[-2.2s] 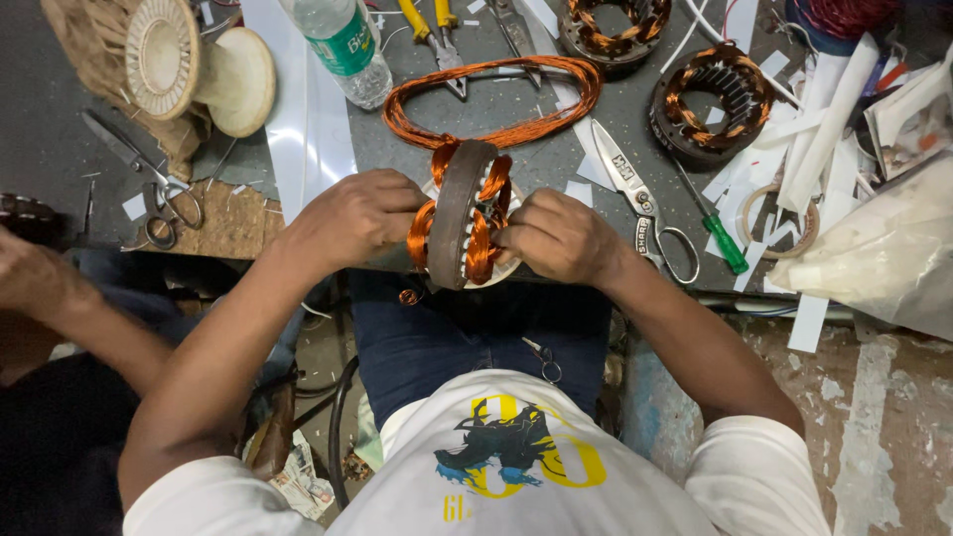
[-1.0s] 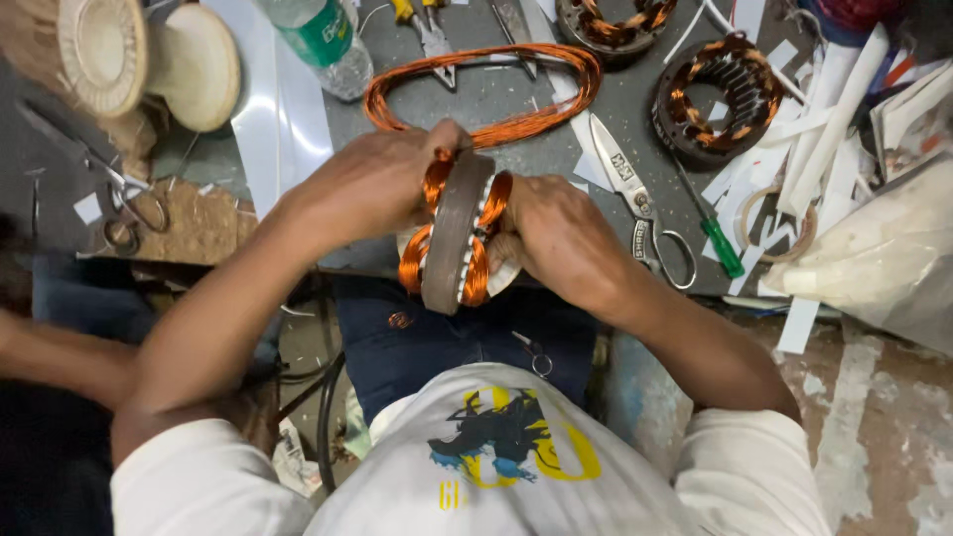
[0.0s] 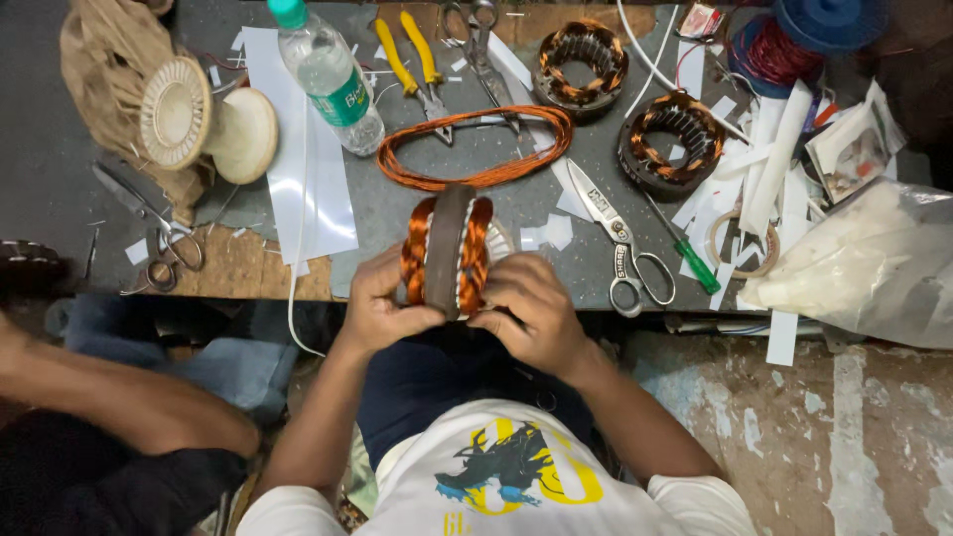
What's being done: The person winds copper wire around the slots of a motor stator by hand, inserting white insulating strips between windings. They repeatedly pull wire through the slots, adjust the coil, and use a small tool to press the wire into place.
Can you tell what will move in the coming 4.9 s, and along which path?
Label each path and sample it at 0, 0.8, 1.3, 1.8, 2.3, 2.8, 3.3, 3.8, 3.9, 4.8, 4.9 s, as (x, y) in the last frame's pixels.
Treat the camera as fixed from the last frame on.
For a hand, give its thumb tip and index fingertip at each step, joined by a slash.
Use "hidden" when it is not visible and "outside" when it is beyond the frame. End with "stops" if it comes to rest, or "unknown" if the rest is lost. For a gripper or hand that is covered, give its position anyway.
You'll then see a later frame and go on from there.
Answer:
motor stator with copper windings: (448, 252) (460, 244) (460, 243) (460, 247) (467, 246) (469, 251) (475, 255) (471, 249) (470, 250) (431, 249) (424, 252)
green-handled screwdriver: (683, 247) (683, 247) (683, 247) (683, 247) (683, 247) (683, 247) (683, 247) (683, 247) (683, 247) (649, 275) (631, 276)
left hand: (445, 312)/(439, 265) (452, 325)/(434, 292) (451, 318)/(437, 283) (412, 291)/(415, 283) (416, 298)/(414, 283) (408, 298)/(413, 284) (430, 294)/(442, 273) (418, 299)/(418, 285) (418, 293)/(419, 287) (429, 337)/(403, 256) (434, 338)/(395, 240)
right hand: (472, 318)/(488, 293) (456, 322)/(485, 297) (457, 322)/(486, 295) (486, 310)/(495, 303) (478, 304)/(494, 302) (493, 308)/(505, 307) (484, 305)/(489, 298) (485, 302)/(495, 300) (486, 293)/(497, 299) (632, 275)/(629, 249) (575, 312)/(546, 269)

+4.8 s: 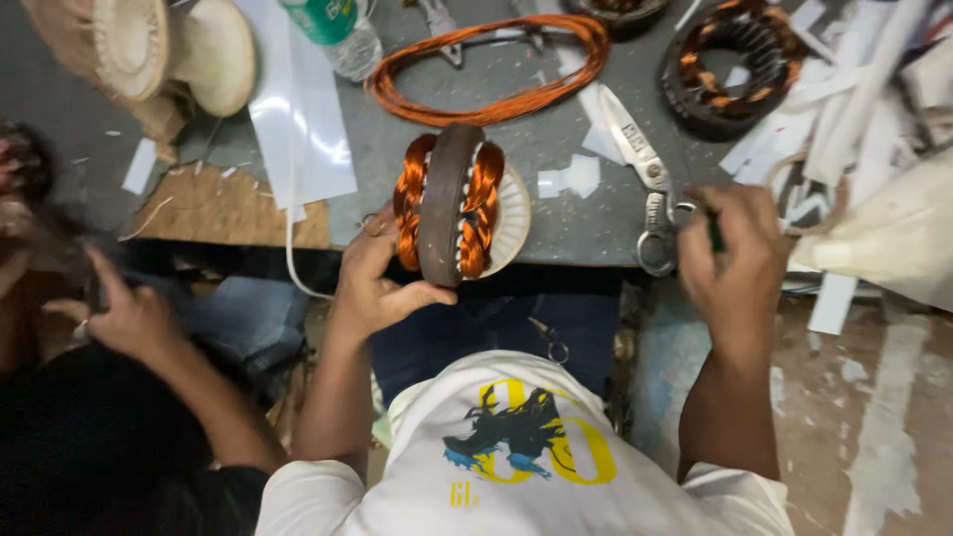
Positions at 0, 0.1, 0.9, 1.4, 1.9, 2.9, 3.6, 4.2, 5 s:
motor stator with copper windings: (447, 204) (440, 208) (427, 219) (425, 212) (407, 204) (414, 209) (413, 208) (418, 208) (421, 212)
green-handled screwdriver: (712, 226) (690, 228) (497, 244) (485, 230) (511, 219) (483, 218) (475, 216) (488, 200) (491, 191)
left hand: (449, 302)/(415, 214) (455, 302)/(405, 196) (457, 295)/(391, 213) (456, 288)/(387, 199) (440, 291)/(362, 200) (451, 297)/(401, 214) (448, 294)/(387, 206) (447, 302)/(405, 198) (457, 294)/(411, 199)
right hand: (689, 224)/(687, 193) (617, 271)/(582, 223) (544, 282)/(496, 244) (534, 252)/(480, 233) (563, 244)/(508, 217) (511, 252)/(467, 218) (509, 249)/(463, 208) (543, 232)/(483, 193) (530, 210)/(480, 191)

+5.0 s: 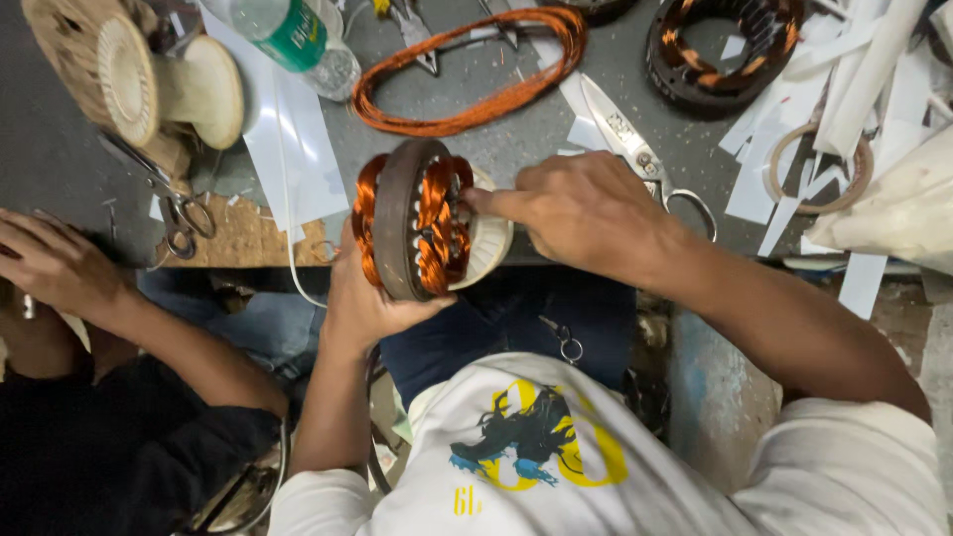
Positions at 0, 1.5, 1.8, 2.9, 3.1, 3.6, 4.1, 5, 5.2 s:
motor stator with copper windings: (412, 219) (419, 232) (429, 232) (430, 250) (434, 248) (396, 265) stops
green-handled screwdriver: (465, 195) (467, 252) (512, 241) (713, 191) stops
copper wire coil loop: (469, 70) (469, 70) (469, 70) (469, 70) (469, 70) (442, 75) (499, 56) (410, 65) (329, 47)
left hand: (459, 296)/(407, 206) (452, 310)/(381, 211) (448, 311)/(392, 236) (439, 305)/(413, 262) (451, 309)/(417, 266) (307, 232)/(290, 186) (333, 159)/(334, 136) (425, 41)/(441, 22) (319, 90)/(345, 97)
right hand: (522, 208)/(471, 193) (551, 260)/(495, 244) (685, 197)/(671, 163) (484, 307)/(485, 278) (490, 305)/(490, 278) outside outside outside outside

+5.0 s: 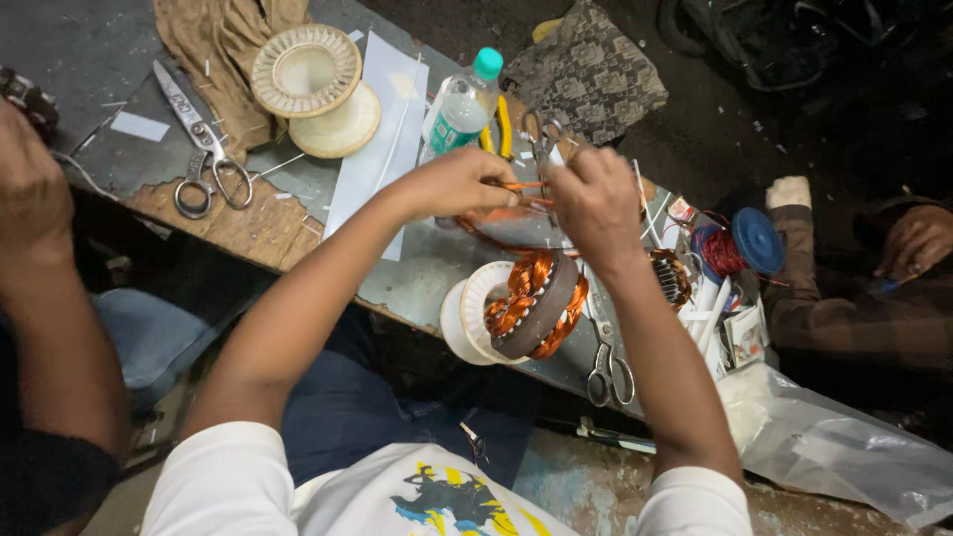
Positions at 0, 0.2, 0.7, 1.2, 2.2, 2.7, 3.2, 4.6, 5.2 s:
motor stator with copper windings: (539, 305) (539, 305) (539, 305) (539, 305) (473, 299) (446, 300) (446, 294) (460, 287) (448, 286)
copper wire coil loop: (514, 211) (514, 181) (530, 191) (522, 190) (400, 223) (506, 316) (508, 327) (503, 317) (499, 326)
copper wire coil loop: (514, 238) (514, 238) (514, 238) (514, 238) (514, 238) (514, 238) (514, 238) (502, 232) (478, 236)
left hand: (512, 204)/(513, 201) (461, 186)/(461, 198) (410, 225)/(429, 236) (486, 257)/(479, 146) (449, 307)/(483, 257) (398, 310)/(409, 291) (400, 318)/(426, 307) (433, 256)/(482, 213) (438, 272)/(444, 256)
right hand: (555, 175)/(549, 169) (611, 123)/(595, 107) (635, 96)/(614, 98) (574, 183)/(566, 173) (489, 338)/(493, 328) (547, 365)/(567, 356) (493, 355)/(500, 336) (502, 299)/(527, 282) (520, 314)/(522, 302)

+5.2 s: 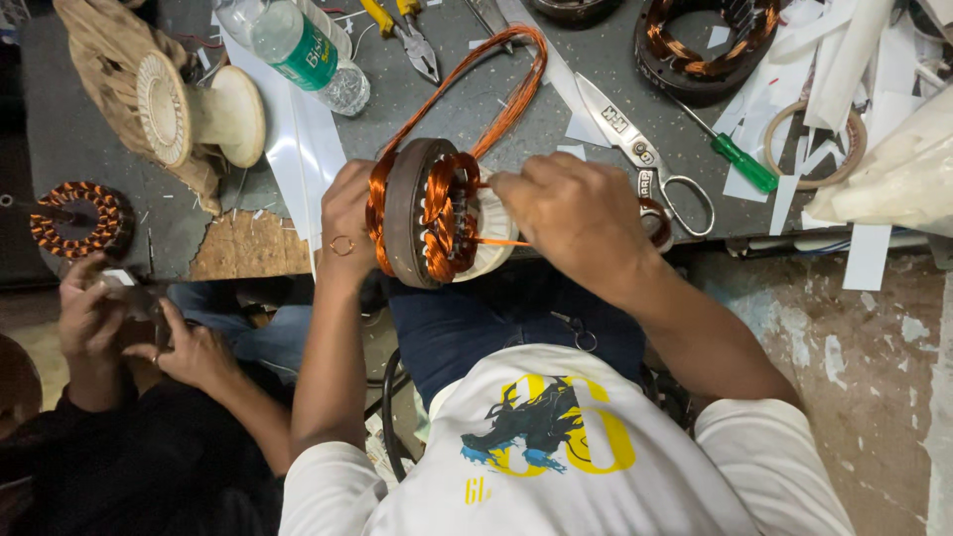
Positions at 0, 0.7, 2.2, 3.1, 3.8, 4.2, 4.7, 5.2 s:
motor stator with copper windings: (424, 211) (417, 215) (475, 198) (474, 194) (462, 198) (450, 202) (458, 197) (448, 202)
copper wire coil loop: (514, 216) (527, 222) (578, 192) (564, 193) (579, 170) (575, 183) (577, 197) (565, 206)
left hand: (408, 201)/(399, 182) (403, 188)/(397, 178) (441, 203)/(427, 167) (444, 200)/(434, 165) (414, 203)/(423, 154) (427, 197)/(416, 171) (405, 182)/(412, 161) (395, 172)/(394, 155)
right hand: (510, 199)/(502, 186) (510, 202)/(469, 180) (539, 256)/(532, 251) (624, 267)/(601, 252) (671, 70)/(625, 51) (684, 108)/(650, 111) (680, 163)/(667, 155) (675, 183)/(661, 172)

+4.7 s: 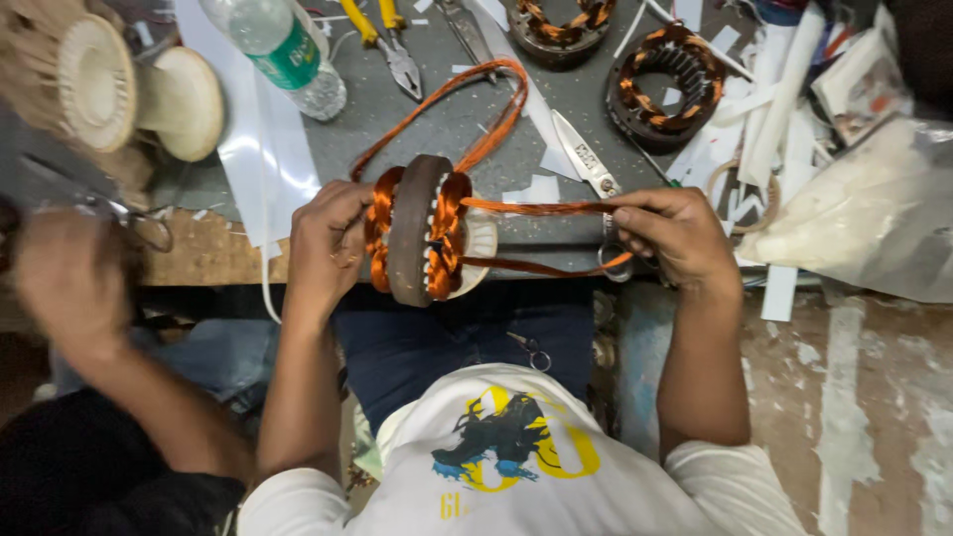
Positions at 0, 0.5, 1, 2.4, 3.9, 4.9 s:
motor stator with copper windings: (418, 229) (406, 233) (398, 238) (382, 240) (374, 234) (363, 221)
copper wire coil loop: (529, 237) (517, 244) (520, 239) (529, 228) (548, 222) (556, 229)
left hand: (364, 210)/(374, 190) (354, 199)/(355, 183) (352, 217)/(362, 192) (373, 238)/(371, 220) (357, 224)/(352, 210) (359, 251)/(347, 229)
right hand: (616, 213)/(606, 205) (611, 230)/(599, 219) (612, 206)/(600, 189) (448, 280)/(454, 276) (469, 230)/(466, 205) (438, 253)/(444, 219)

